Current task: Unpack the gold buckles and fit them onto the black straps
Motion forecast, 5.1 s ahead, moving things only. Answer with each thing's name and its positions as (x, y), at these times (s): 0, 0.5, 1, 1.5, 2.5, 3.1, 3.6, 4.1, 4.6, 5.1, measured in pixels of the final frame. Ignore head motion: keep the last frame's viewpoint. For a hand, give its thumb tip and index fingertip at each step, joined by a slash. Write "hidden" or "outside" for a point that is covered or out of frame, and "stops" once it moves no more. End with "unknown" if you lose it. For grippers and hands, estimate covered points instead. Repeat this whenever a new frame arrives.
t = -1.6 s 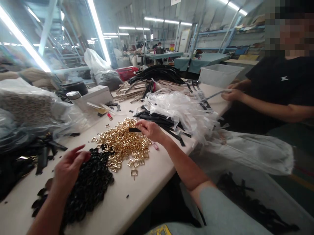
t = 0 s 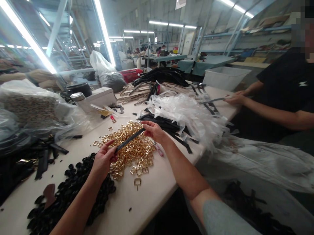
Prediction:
black strap: (130, 139) (144, 137) (130, 146) (131, 144) (132, 146) (138, 138) (134, 142) (134, 143) (136, 138) (137, 138)
left hand: (118, 147)/(115, 141) (126, 149)/(124, 143) (126, 146)/(124, 142) (125, 146)/(122, 145) (129, 148)/(128, 147) (139, 166)/(138, 170) (125, 143)/(121, 143) (128, 143)/(124, 143) (103, 138)/(101, 138) (64, 168)/(61, 169)
right hand: (141, 125)/(141, 124) (137, 127)/(136, 131) (130, 149)/(132, 149) (128, 148)/(128, 145) (130, 148)/(130, 148) (135, 139)/(135, 139) (131, 144)/(132, 144) (128, 146)/(129, 143) (132, 141)/(134, 141) (133, 139)/(134, 139)

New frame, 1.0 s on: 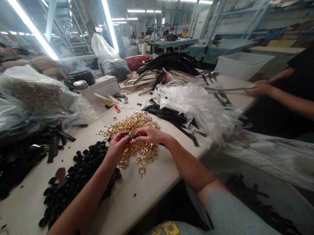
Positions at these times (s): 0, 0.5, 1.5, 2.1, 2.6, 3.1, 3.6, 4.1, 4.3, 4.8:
black strap: (135, 136) (136, 135) (137, 136) (143, 129) (140, 133) (139, 133) (142, 129) stops
left hand: (131, 136)/(129, 132) (130, 137)/(127, 135) (134, 139)/(133, 138) (145, 156)/(143, 160) (130, 133)/(126, 133) (133, 133)/(129, 133) (108, 128)/(106, 127) (72, 154)/(70, 155) (65, 164)/(63, 165) (74, 159)/(72, 162)
right hand: (136, 140)/(137, 140) (133, 138)/(133, 135) (135, 139)/(135, 138) (140, 130)/(140, 130) (136, 135)/(137, 134) (133, 136)/(134, 134) (137, 131)/(139, 132) stops

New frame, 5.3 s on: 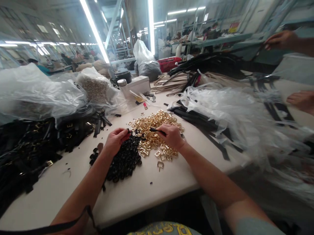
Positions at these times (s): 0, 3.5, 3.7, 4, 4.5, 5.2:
black strap: (161, 132) hidden (158, 135) (154, 137) (152, 126) (156, 126)
small black keeper loop: (130, 132) hidden (153, 134) (148, 136) hidden hidden

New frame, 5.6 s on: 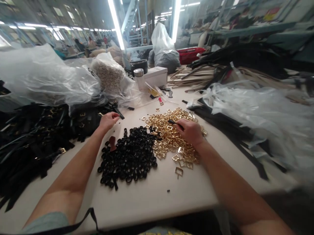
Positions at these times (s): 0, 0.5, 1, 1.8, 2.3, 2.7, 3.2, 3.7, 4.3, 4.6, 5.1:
black strap: (178, 125) (179, 125) (177, 127) (173, 130) (170, 132) (170, 135) (167, 136) stops
gold buckle: (119, 117) (145, 119) (146, 119) (153, 122) (160, 129) (162, 133) (159, 134) (162, 135) stops
left hand: (120, 119)/(120, 118) (145, 120)/(144, 119) (146, 121)/(144, 120) (157, 122)/(150, 121) (163, 128)/(156, 127) (165, 132)/(160, 128) (159, 134)/(155, 129) (164, 137)/(158, 134) (168, 138)/(162, 136) (164, 135)/(159, 132) (164, 137)/(159, 134)
right hand: (175, 125)/(177, 127) (175, 124)/(177, 127) (173, 126)/(175, 127) (170, 128)/(171, 130) (166, 131)/(168, 133) (163, 134)/(166, 134) (161, 137)/(162, 134) (161, 138)/(164, 138) (163, 138)/(167, 139) (167, 135)/(166, 137) (166, 138)/(166, 140)

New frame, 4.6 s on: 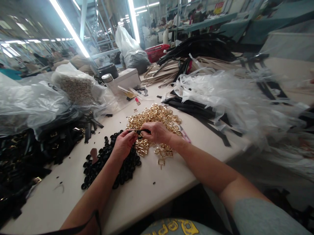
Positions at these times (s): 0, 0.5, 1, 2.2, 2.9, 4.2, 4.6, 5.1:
gold buckle: (137, 132) (137, 133) (138, 136) (138, 135) (139, 132) (140, 129) (139, 133) (136, 138)
left hand: (136, 132)/(134, 131) (137, 134)/(134, 132) (138, 136)/(135, 133) (138, 134)/(134, 133) (140, 132)/(136, 131) (139, 131)/(136, 130) (137, 134)/(135, 132) (136, 140)/(133, 138)
right hand: (142, 132)/(143, 133) (142, 135)/(143, 137) (141, 140)/(143, 139) (143, 134)/(145, 136) (143, 132)/(144, 134) (145, 130)/(144, 132) (144, 134)/(143, 135) (142, 139)/(138, 140)

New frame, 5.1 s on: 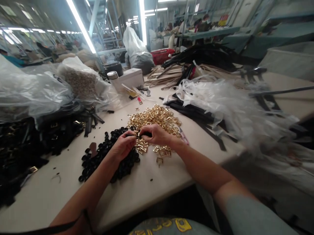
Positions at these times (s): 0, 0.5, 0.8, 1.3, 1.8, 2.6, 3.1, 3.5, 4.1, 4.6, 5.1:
black strap: (145, 134) (143, 137) (144, 137) (143, 138) (144, 137) (143, 137) (143, 137) (141, 135) (141, 137) (139, 135) (138, 126)
right hand: (143, 137)/(140, 137) (140, 140)/(139, 140) (140, 140)/(139, 141) (140, 142)/(139, 142) (141, 140)/(140, 141) (140, 142)/(140, 142) (141, 139)/(141, 140) (140, 135)/(144, 136) (140, 135)/(144, 137) (142, 129)/(143, 130) (133, 141)/(133, 136)

